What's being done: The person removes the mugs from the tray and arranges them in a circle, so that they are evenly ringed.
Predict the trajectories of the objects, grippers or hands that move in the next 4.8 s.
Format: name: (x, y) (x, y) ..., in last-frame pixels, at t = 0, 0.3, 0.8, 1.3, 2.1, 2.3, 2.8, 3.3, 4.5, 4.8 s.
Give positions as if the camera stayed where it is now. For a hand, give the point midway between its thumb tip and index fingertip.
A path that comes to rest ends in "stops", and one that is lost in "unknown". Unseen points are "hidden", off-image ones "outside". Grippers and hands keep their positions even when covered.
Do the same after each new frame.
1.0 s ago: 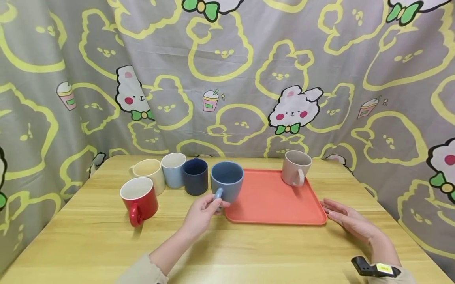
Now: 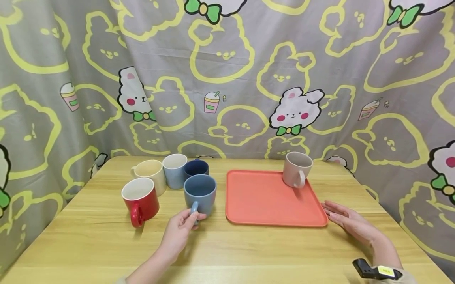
left hand: (201, 214) (200, 214) (197, 215) (195, 217) (247, 196) (266, 190) (288, 180) (297, 183) (306, 188) (304, 190)

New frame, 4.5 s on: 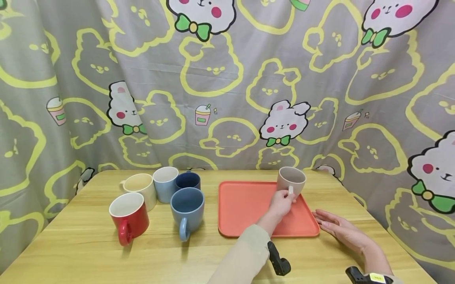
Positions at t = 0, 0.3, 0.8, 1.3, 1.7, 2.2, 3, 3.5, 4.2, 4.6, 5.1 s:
beige-grey mug: (291, 183) (291, 186) (286, 183) (276, 172) (253, 160) (210, 155) (154, 181) (148, 204) (151, 224) stops
left hand: (297, 197) (295, 198) (289, 198) (278, 189) (253, 178) (206, 175) (145, 206) (134, 231) (136, 248) (138, 250) (139, 251)

